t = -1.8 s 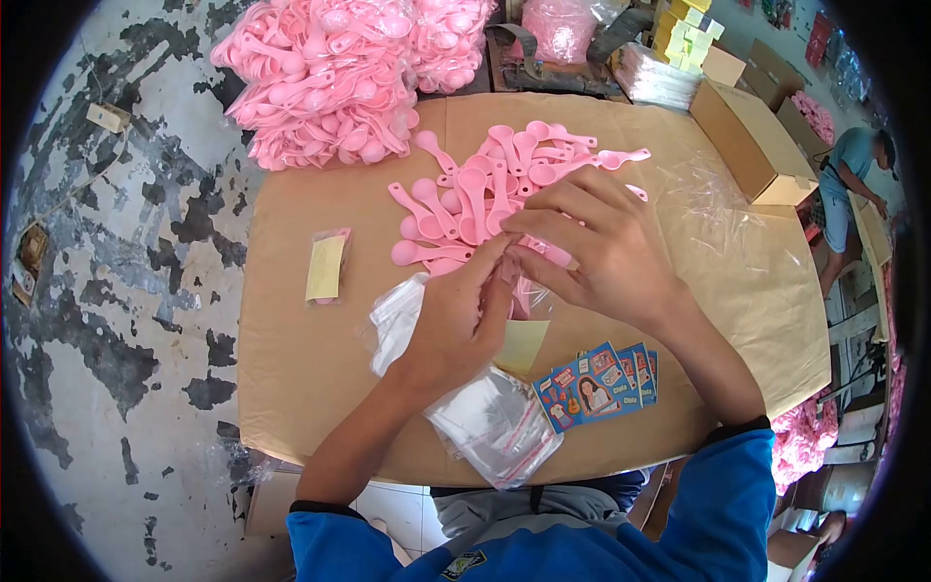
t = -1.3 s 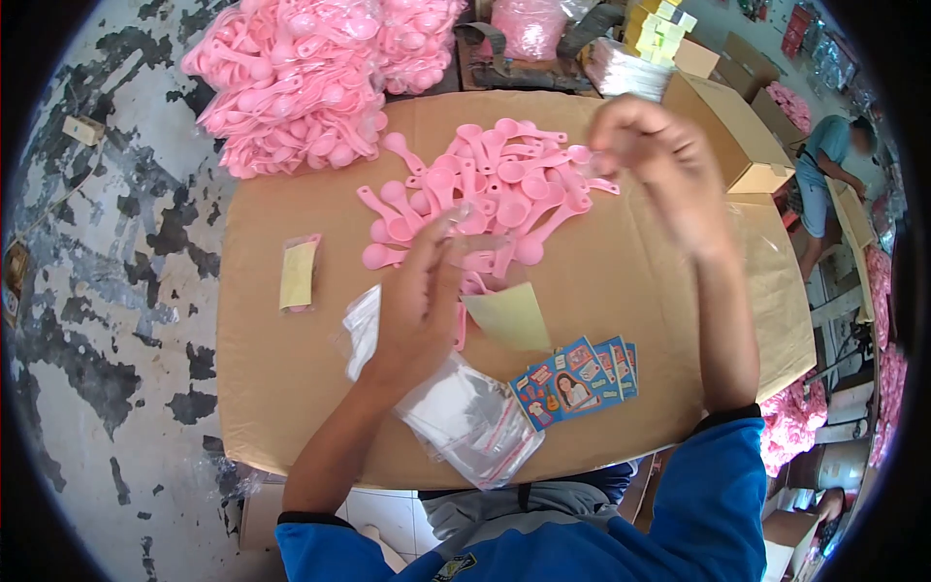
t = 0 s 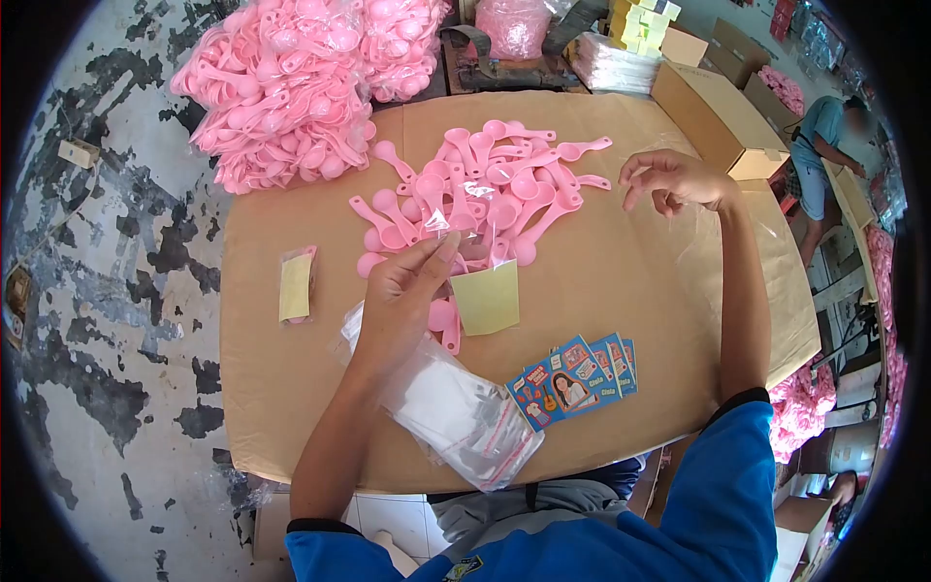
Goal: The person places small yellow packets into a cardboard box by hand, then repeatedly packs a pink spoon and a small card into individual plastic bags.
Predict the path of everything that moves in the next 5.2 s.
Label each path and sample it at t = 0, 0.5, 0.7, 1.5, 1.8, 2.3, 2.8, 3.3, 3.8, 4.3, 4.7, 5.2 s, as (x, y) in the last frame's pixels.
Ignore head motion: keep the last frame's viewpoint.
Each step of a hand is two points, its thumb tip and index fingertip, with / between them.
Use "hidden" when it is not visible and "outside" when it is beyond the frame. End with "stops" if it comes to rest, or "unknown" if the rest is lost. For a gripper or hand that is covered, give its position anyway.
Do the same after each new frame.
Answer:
clear bag packed with card and pink spoon: (484, 279) (484, 279) (496, 292) (490, 296) (485, 305) (484, 303) (284, 297) (273, 319) stops
clear plastic bag: hidden hidden hidden hidden hidden hidden hidden (442, 396) (412, 248) (358, 247) (340, 247) (373, 252)
blue picture card with yellow back: (559, 383) (559, 383) (559, 383) (559, 383) (559, 383) (559, 383) (559, 383) (559, 383) (559, 383) (557, 361) (507, 230) (467, 265)
left hand: (447, 242)/(469, 235) (450, 243)/(471, 241) (463, 254)/(484, 241) (437, 250)/(456, 229) (433, 273)/(457, 262) (466, 297)/(448, 275) (272, 251)/(270, 231) (416, 418)/(428, 398) (440, 251)/(471, 241) (425, 250)/(424, 235) (395, 236)/(401, 215) (434, 251)/(444, 233)
right hand: (639, 187)/(628, 185) (670, 148)/(650, 138) (539, 291)/(514, 233) (498, 242)/(473, 227) (525, 248)/(500, 256) (535, 234)/(517, 226) (455, 393)/(466, 345) (469, 361)/(475, 352) (546, 348)/(557, 322) (580, 346)/(586, 333) (533, 228)/(523, 235) (497, 273)/(491, 272)

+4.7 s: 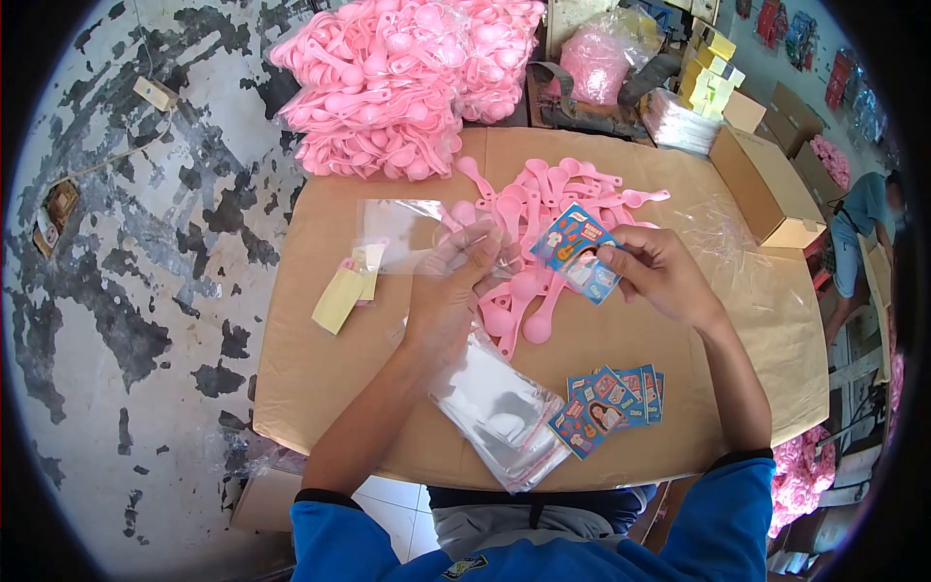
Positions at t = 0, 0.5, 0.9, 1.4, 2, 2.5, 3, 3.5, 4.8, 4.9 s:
clear plastic bag: (436, 240) (464, 251) (494, 267) (542, 295) (493, 272) (489, 254) (577, 247) (558, 303) (560, 338) (562, 340)
blue picture card with yellow back: (583, 255) (545, 278) (531, 281) (514, 293) (467, 274) (448, 257) (549, 247) (554, 314) (550, 367) (552, 367)
pink plastic spoon: hidden hidden hidden hidden (621, 220) (610, 235) (581, 247) (547, 297) hidden hidden
left hand: (492, 240)/(493, 225) (522, 259)/(529, 247) (551, 289)/(545, 259) (530, 288)/(537, 254) (539, 296)/(514, 237) (508, 262)/(488, 213) (509, 258)/(508, 223) (570, 331)/(577, 286) (544, 306)/(555, 264) (545, 309)/(558, 267)
right hand: (604, 256)/(594, 262) (567, 290)/(560, 290) (556, 293)/(543, 288) (549, 297)/(538, 286) (622, 224)/(634, 211) (640, 228)/(627, 231) (646, 242)/(634, 228) (614, 236)/(620, 209) (574, 284)/(573, 259) (575, 283)/(577, 262)

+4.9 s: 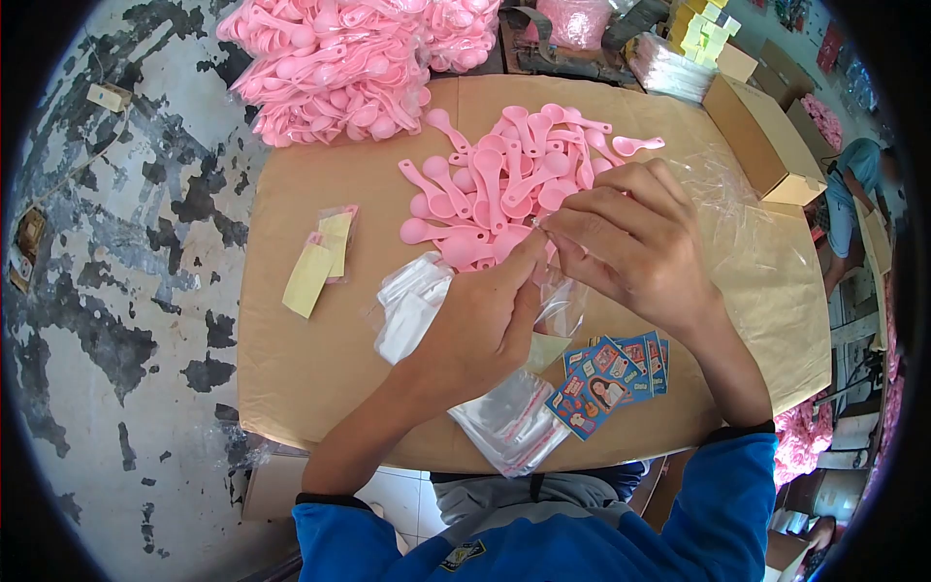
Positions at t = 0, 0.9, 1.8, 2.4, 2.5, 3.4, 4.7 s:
clear plastic bag: (556, 316) (542, 265) (552, 273) (547, 294) (547, 294) (324, 300) (323, 293)
blue picture card with yellow back: (545, 351) (535, 288) (550, 291) (545, 306) (545, 306) (323, 307) (321, 298)
pink plastic spoon: hidden (531, 241) (539, 229) (522, 245) (519, 243) hidden (326, 251)
clear plastic bag: hidden hidden hidden hidden hidden (459, 360) (429, 216)
blue picture card with yellow back: (592, 393) (592, 393) (592, 393) (592, 393) (592, 393) (592, 393) (583, 258)
left hand: (533, 279)/(546, 228) (511, 219)/(533, 217) (507, 228)/(526, 213) (503, 262)/(504, 254) (514, 273)/(500, 259) (350, 263)/(341, 222) (465, 211)/(490, 205)
right hand: (568, 247)/(570, 222) (701, 137)/(679, 116) (559, 224)/(537, 210) (598, 247)/(580, 263) (601, 243)/(587, 255) (517, 356)/(533, 348) (606, 268)/(595, 252)

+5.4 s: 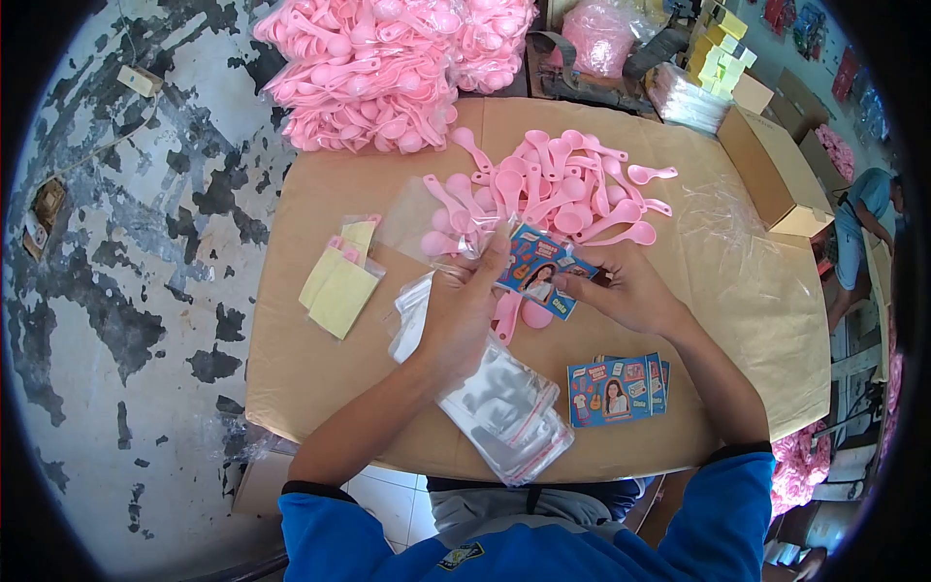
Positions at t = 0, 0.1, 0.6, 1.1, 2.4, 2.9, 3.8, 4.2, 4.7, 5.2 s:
clear plastic bag: (465, 240) (476, 247) (519, 275) (514, 291) (479, 242) (454, 226) (583, 249) (578, 314) (555, 339) (547, 348)
blue picture card with yellow back: (545, 271) (542, 271) (540, 281) (500, 289) (438, 240) (409, 235) (566, 263) (571, 348) (548, 372) (528, 379)
pink plastic spoon: (650, 173) (650, 173) (650, 173) (650, 173) (599, 186) (617, 174) (577, 249) (578, 300) (562, 323) (551, 325)
left hand: (497, 233)/(525, 233) (512, 243)/(535, 243) (499, 242)/(515, 215) (558, 313)/(546, 270) (506, 249)/(467, 185) (479, 233)/(439, 186) (563, 287)/(504, 189) (590, 342)/(599, 297) (530, 285)/(543, 238) (543, 287)/(551, 238)
right hand: (562, 283)/(550, 272) (563, 285)/(551, 271) (551, 288)/(539, 272) (542, 298)/(549, 301) (572, 223)/(563, 216) (630, 192)/(612, 171) (647, 213)/(647, 218) (617, 231)/(610, 187) (577, 260)/(578, 232) (592, 247)/(599, 234)

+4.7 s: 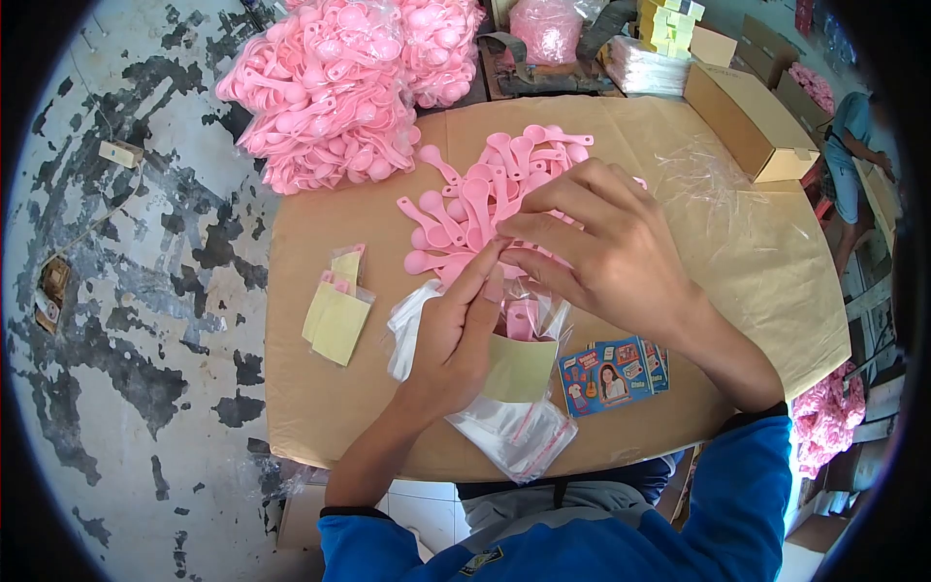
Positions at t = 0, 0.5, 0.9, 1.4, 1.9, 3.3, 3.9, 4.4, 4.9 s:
clear plastic bag: (524, 335) (518, 344) (490, 308) (490, 310) (502, 302) (338, 338) stops
blue picture card with yellow back: (518, 368) (503, 377) (488, 336) (492, 333) (505, 323) (336, 342) stops
pink plastic spoon: (521, 319) (513, 322) (477, 278) (476, 280) (490, 271) (350, 304) stops
clear plastic bag: hidden hidden hidden hidden hidden (462, 382) (478, 369) (443, 264) (397, 270)
blue picture card with yellow back: (602, 378) (602, 378) (602, 378) (602, 378) (602, 378) (602, 378) (602, 378) (597, 378) (557, 264)
left hand: (490, 288)/(499, 240) (504, 287)/(507, 239) (448, 240)/(477, 232) (450, 247)/(474, 211) (475, 261)/(497, 239) (320, 265)/(312, 250) (474, 417)/(485, 394) (493, 268)/(493, 252) (444, 245)/(460, 240)
right hand: (527, 256)/(518, 230) (545, 239)/(548, 226) (721, 151)/(709, 138) (506, 293)/(494, 271) (518, 266)/(504, 251) (497, 382)/(517, 355) (529, 285)/(547, 303) (603, 363)/(612, 341) (572, 267)/(564, 264)

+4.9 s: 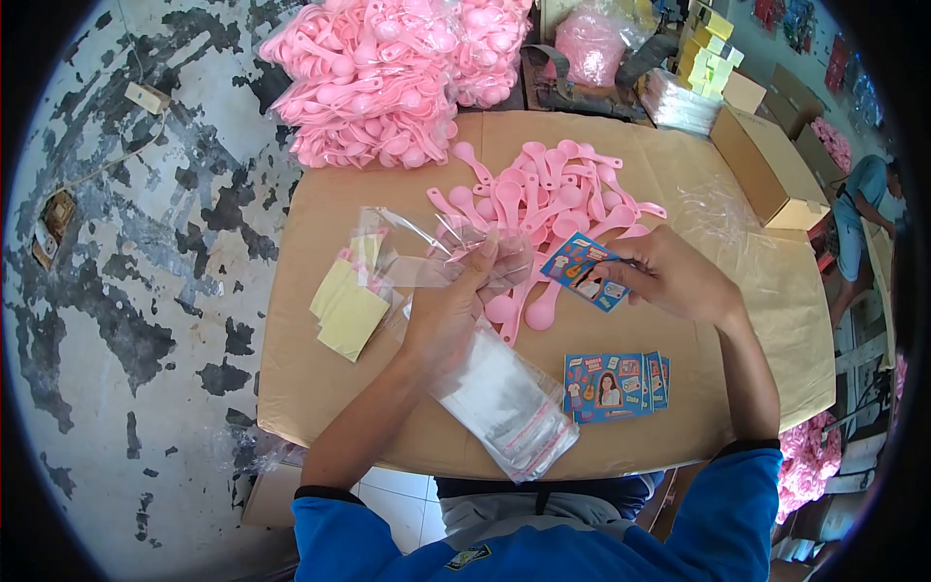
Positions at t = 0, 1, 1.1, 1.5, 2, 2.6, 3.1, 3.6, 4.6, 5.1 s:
clear plastic bag: (436, 255) (448, 247) (466, 254) (491, 274) (498, 268) (514, 235) (524, 269) (479, 266) (459, 232) (500, 266)
blue picture card with yellow back: (589, 272) (522, 273) (513, 275) (516, 281) (515, 268) (531, 241) (512, 268) (437, 274) (405, 240) (455, 268)
pink plastic spoon: (626, 236) (626, 236) (626, 236) (626, 236) (626, 236) (626, 236) (626, 236) (626, 236) (580, 221) (518, 273)
left hand: (490, 237)/(500, 236) (496, 245)/(507, 226) (515, 267)/(520, 245) (487, 248)/(516, 217) (489, 246)/(506, 230) (481, 235)/(487, 218) (520, 276)/(511, 251) (524, 288)/(492, 228) (462, 239)/(440, 191) (510, 279)/(513, 227)
right hand: (602, 277)/(593, 274) (552, 289)/(541, 281) (543, 291)/(529, 279) (540, 285)/(530, 280) (541, 271)/(538, 272) (564, 242)/(547, 248) (549, 267)/(557, 277) (585, 225)/(559, 255) (613, 223)/(604, 216) (568, 279)/(565, 268)

